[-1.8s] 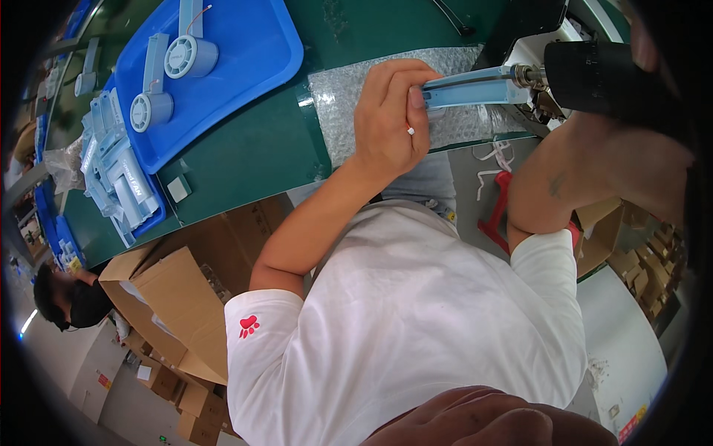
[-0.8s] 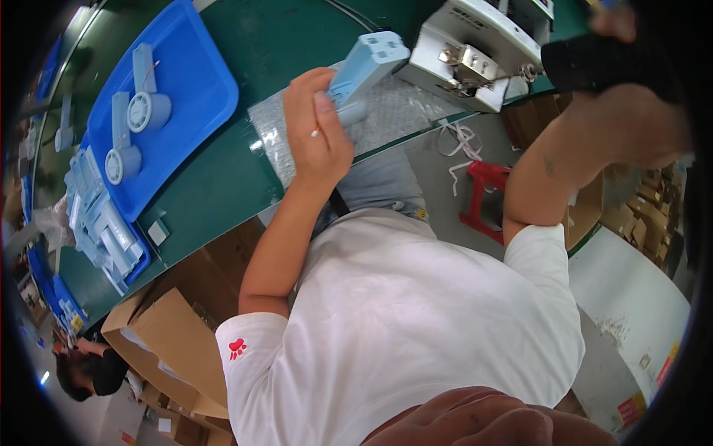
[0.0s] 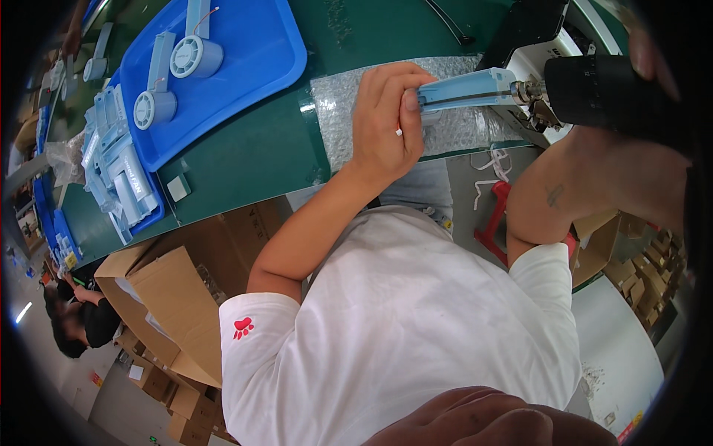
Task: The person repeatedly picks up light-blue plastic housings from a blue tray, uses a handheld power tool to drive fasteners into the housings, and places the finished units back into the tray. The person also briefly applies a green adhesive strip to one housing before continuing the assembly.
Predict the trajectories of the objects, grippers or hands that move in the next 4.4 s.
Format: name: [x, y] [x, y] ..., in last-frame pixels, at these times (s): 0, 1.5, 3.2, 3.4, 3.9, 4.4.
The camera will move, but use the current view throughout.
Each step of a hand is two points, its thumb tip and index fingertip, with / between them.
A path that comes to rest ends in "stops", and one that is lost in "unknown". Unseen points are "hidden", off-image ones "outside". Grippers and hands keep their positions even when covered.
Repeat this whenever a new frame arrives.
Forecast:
black electric screwdriver: [602, 89] [665, 152] hidden hidden [677, 151] [666, 158]
light-blue fan housing: [455, 93] [452, 89] outside hidden hidden hidden
light-blue fan housing: [196, 42] [196, 42] [196, 42] [196, 42] [196, 42] [197, 17]
left hand: [412, 88]/[426, 81] [404, 90]/[418, 77] outside unknown

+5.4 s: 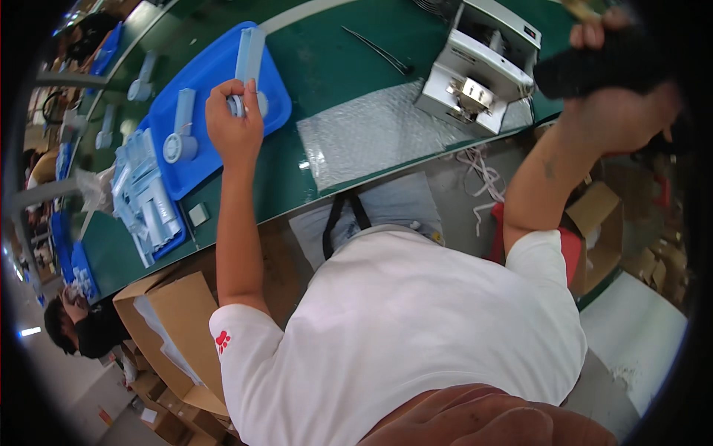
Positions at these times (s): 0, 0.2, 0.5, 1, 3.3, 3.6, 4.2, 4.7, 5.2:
black electric screwdriver: [596, 67] [558, 42] [551, 64] [503, 51] hidden [554, 89] [477, 50] [477, 59] [563, 73]
light-blue fan housing: [247, 76] [344, 86] [376, 98] [399, 115] [376, 100] [374, 104] [375, 106] [374, 108] [370, 98]
left hand: [252, 84]/[242, 89] [324, 101]/[320, 92] [355, 123]/[357, 102] [381, 146]/[378, 114] [341, 114]/[354, 103] [344, 114]/[359, 105] [345, 115]/[361, 107] [346, 116]/[361, 107] [343, 113]/[356, 101]

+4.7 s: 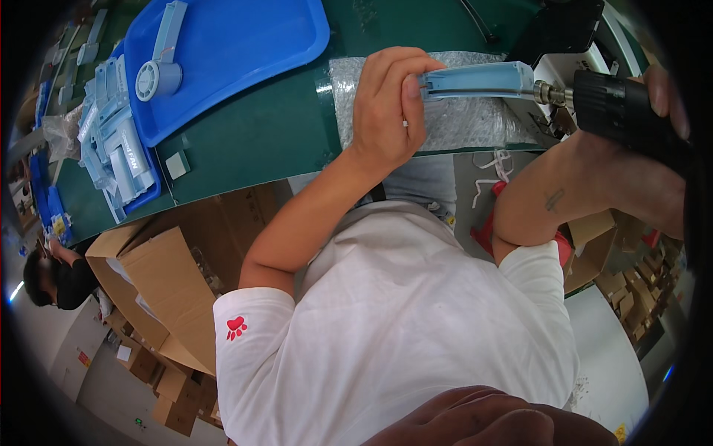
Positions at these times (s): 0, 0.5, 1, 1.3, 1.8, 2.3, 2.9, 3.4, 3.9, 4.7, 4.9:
black electric screwdriver: [626, 111] [679, 186] [665, 185] [657, 185] [651, 111] [638, 89] [641, 101] [634, 109] [659, 144] [682, 186] [682, 183]
light-blue fan housing: [468, 83] [457, 60] [449, 63] [454, 65] [469, 72] [472, 79] [475, 83] [475, 84] outside hidden hidden
left hand: [413, 73]/[432, 66] [408, 67]/[427, 56] [403, 66]/[420, 55] [405, 68]/[420, 56] [412, 69]/[432, 61] [414, 72]/[435, 63] [416, 75]/[437, 64] [416, 73]/[437, 66] outside unknown

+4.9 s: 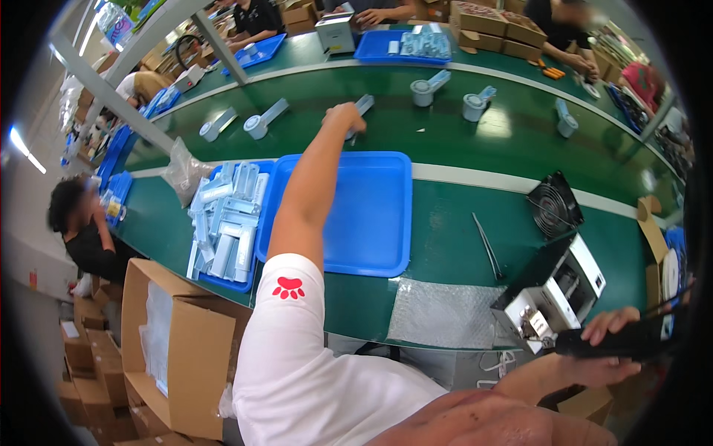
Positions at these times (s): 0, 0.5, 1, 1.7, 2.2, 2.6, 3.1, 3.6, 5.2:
black electric screwdriver: [610, 340] [624, 348] [601, 353] [598, 348] [597, 344] [593, 347] [589, 351] [567, 311] hidden
light-blue fan housing: [358, 114] [394, 135] [383, 219] [379, 173] [465, 303] [464, 305] [488, 312] [488, 303] [482, 306]
left hand: [366, 130]/[357, 111] [378, 126]/[376, 123] [375, 176]/[381, 160] [387, 188]/[376, 166] [455, 316]/[458, 290] [454, 310]/[465, 279] [467, 293]/[471, 294] [460, 287]/[469, 289] [475, 334]/[474, 295]

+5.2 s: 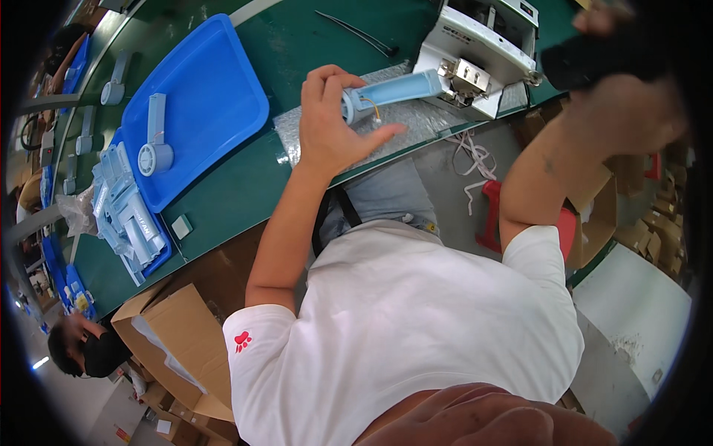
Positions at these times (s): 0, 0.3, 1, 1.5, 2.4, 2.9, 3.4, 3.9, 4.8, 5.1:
black electric screwdriver: hidden [568, 37] [492, 21] [490, 24] [496, 42] [533, 48] [568, 58] [490, 16] [490, 32] [505, 23]
light-blue fan housing: [384, 94] [391, 92] [387, 88] [388, 85] [385, 85] [375, 85] [378, 87] [388, 86] [389, 86] [390, 75]
left hand: [398, 128]/[362, 85] [354, 93]/[360, 85] [338, 90]/[356, 82] [340, 90]/[355, 83] [342, 92]/[353, 83] [333, 91]/[349, 84] [334, 92]/[351, 84] [344, 92]/[355, 82] [338, 89]/[355, 82] [341, 81]/[355, 79]

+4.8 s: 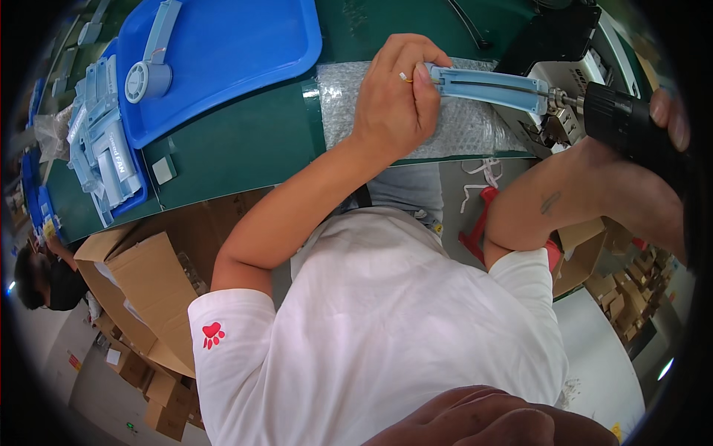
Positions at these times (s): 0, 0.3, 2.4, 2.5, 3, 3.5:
black electric screwdriver: [633, 125] [653, 136] hidden [682, 187] [640, 129] [626, 122]
light-blue fan housing: hidden hidden [451, 69] [448, 76] [478, 110] [479, 115]
left hand: [422, 63]/[439, 61] [428, 54]/[440, 57] [410, 72]/[417, 64] [412, 80]/[418, 65] [427, 113]/[431, 93] [428, 124]/[435, 98]

